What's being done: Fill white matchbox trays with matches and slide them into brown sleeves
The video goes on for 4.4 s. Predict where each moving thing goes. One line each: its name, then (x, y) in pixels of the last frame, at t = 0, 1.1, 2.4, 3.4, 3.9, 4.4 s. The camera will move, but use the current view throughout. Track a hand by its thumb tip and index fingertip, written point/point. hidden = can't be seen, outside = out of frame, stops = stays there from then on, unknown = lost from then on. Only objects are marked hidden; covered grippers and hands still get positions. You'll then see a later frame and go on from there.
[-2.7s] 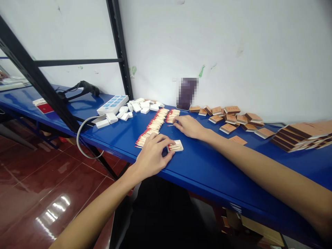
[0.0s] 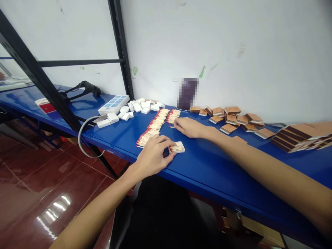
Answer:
red-tipped match: hidden hidden (175, 129) (173, 140) hidden hidden
left hand: (175, 152)/(177, 147) (173, 151)/(178, 147) (174, 151)/(176, 139) (172, 150)/(173, 138) (173, 150)/(174, 140) (172, 149)/(172, 135)
right hand: (176, 126)/(176, 129) (179, 123)/(177, 123) (177, 125)/(178, 128) (178, 140)/(181, 143) (182, 140)/(184, 142) (174, 135)/(176, 138)

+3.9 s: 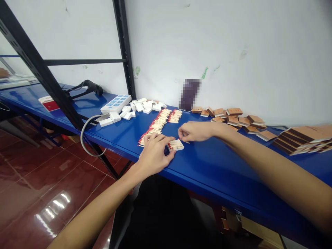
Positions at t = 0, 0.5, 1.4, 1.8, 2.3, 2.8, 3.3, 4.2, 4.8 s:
red-tipped match: hidden hidden hidden (174, 124) (175, 129) (176, 129) (177, 132) hidden hidden
left hand: (175, 150)/(176, 140) (173, 149)/(173, 135) (173, 151)/(178, 145) (174, 151)/(178, 143) (175, 151)/(177, 144) (175, 151)/(177, 143) (173, 149)/(174, 134) (175, 150)/(176, 147) (174, 151)/(176, 140)
right hand: (184, 140)/(185, 142) (176, 135)/(178, 138) (178, 124)/(175, 124) (179, 124)/(179, 127) (181, 128)/(182, 130) (179, 126)/(179, 128) (180, 131)/(183, 133) (180, 125)/(180, 127) (178, 125)/(179, 128)

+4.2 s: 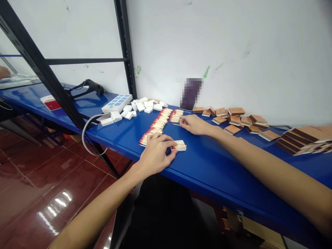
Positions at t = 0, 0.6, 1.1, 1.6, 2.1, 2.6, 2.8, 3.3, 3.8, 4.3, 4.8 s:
red-tipped match: (176, 124) (175, 126) (176, 142) hidden hidden hidden hidden hidden hidden hidden hidden
red-tipped match: hidden hidden hidden hidden hidden (174, 123) (176, 127) (176, 142) hidden hidden hidden
left hand: (176, 150)/(178, 147) (176, 150)/(178, 139) (176, 149)/(178, 142) (176, 149)/(177, 143) (175, 150)/(177, 143) (175, 150)/(177, 143) (175, 149)/(176, 135) (175, 149)/(177, 144) (175, 149)/(177, 142) stops
right hand: (181, 124)/(181, 127) (179, 124)/(180, 127) (180, 141)/(183, 143) (180, 145)/(180, 141) (176, 122)/(175, 125) (177, 123)/(177, 126) (180, 127)/(181, 129) (179, 142)/(182, 144) (177, 121)/(175, 121) (177, 120)/(175, 123) (178, 125)/(178, 128)

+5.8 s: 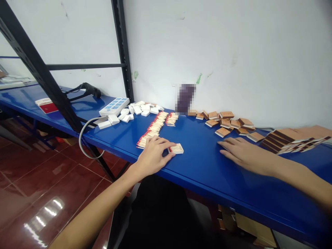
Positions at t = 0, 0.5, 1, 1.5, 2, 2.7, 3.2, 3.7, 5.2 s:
white matchbox tray: (176, 149) (175, 150) (176, 151) (173, 154) (235, 148) hidden hidden hidden hidden
brown matchbox sleeve: hidden (191, 152) (189, 151) (177, 155) (236, 148) (262, 145) stops
white matchbox tray: hidden hidden hidden hidden hidden hidden (132, 115) (143, 114) (178, 149)
brown matchbox sleeve: (223, 132) (223, 132) (223, 132) (223, 132) (223, 132) (223, 132) (223, 132) (218, 130) (204, 128)
left hand: (175, 153)/(176, 147) (176, 156)/(177, 145) (175, 158)/(178, 147) (178, 165)/(179, 144) (176, 155)/(177, 147) (176, 153)/(176, 150) (137, 117)/(137, 112) (145, 118)/(144, 115) (170, 155)/(185, 149)
right hand: (223, 151)/(216, 144) (185, 156)/(183, 146) (188, 155)/(187, 148) (175, 161)/(171, 153) (243, 154)/(240, 152) (268, 149)/(260, 147) (247, 141)/(243, 135) (227, 138)/(219, 131) (165, 123)/(168, 111)

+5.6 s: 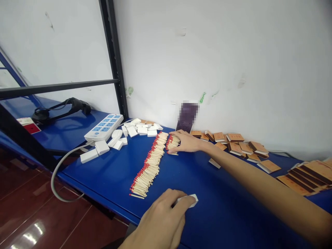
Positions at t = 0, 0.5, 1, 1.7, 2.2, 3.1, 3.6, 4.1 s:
white matchbox tray: (189, 201) (185, 200) (183, 196) (181, 196) (181, 196) (182, 198) (180, 198) (180, 200)
small pile of red-tipped matches: (173, 144) (172, 144) (174, 149) (176, 151) stops
red-tipped match: hidden hidden hidden hidden hidden (182, 195) (179, 207) (179, 207)
left hand: (179, 210)/(198, 202) (185, 204)/(194, 192) (183, 203)/(192, 186) (177, 214)/(183, 193) (176, 212)/(183, 195) (177, 210)/(180, 191) (172, 206)/(181, 193) (172, 207)/(182, 193)
right hand: (169, 153)/(168, 134) (169, 155)/(168, 136) (170, 160)/(168, 140) (178, 165)/(179, 164) (179, 163)/(181, 165) (190, 196)/(195, 199) (184, 166)/(182, 168) (179, 167)/(181, 170)

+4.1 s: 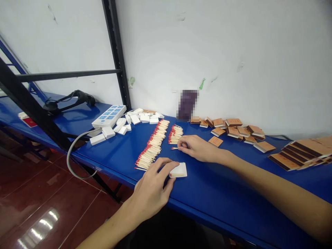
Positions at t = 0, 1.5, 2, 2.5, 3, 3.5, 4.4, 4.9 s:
red-tipped match: hidden (182, 156) (179, 172) hidden hidden hidden hidden hidden
left hand: (171, 176)/(180, 165) (173, 176)/(179, 163) (174, 176)/(178, 170) (174, 177)/(178, 173) (174, 178)/(177, 174) (173, 177)/(175, 159) (174, 179)/(179, 174) (174, 178)/(179, 172)
right hand: (178, 148)/(181, 150) (190, 160)/(195, 162) (188, 171)/(187, 174) (176, 148)/(178, 151) (177, 144)/(177, 146) (183, 154)/(186, 158) (178, 143)/(178, 145) (177, 145)/(178, 146)

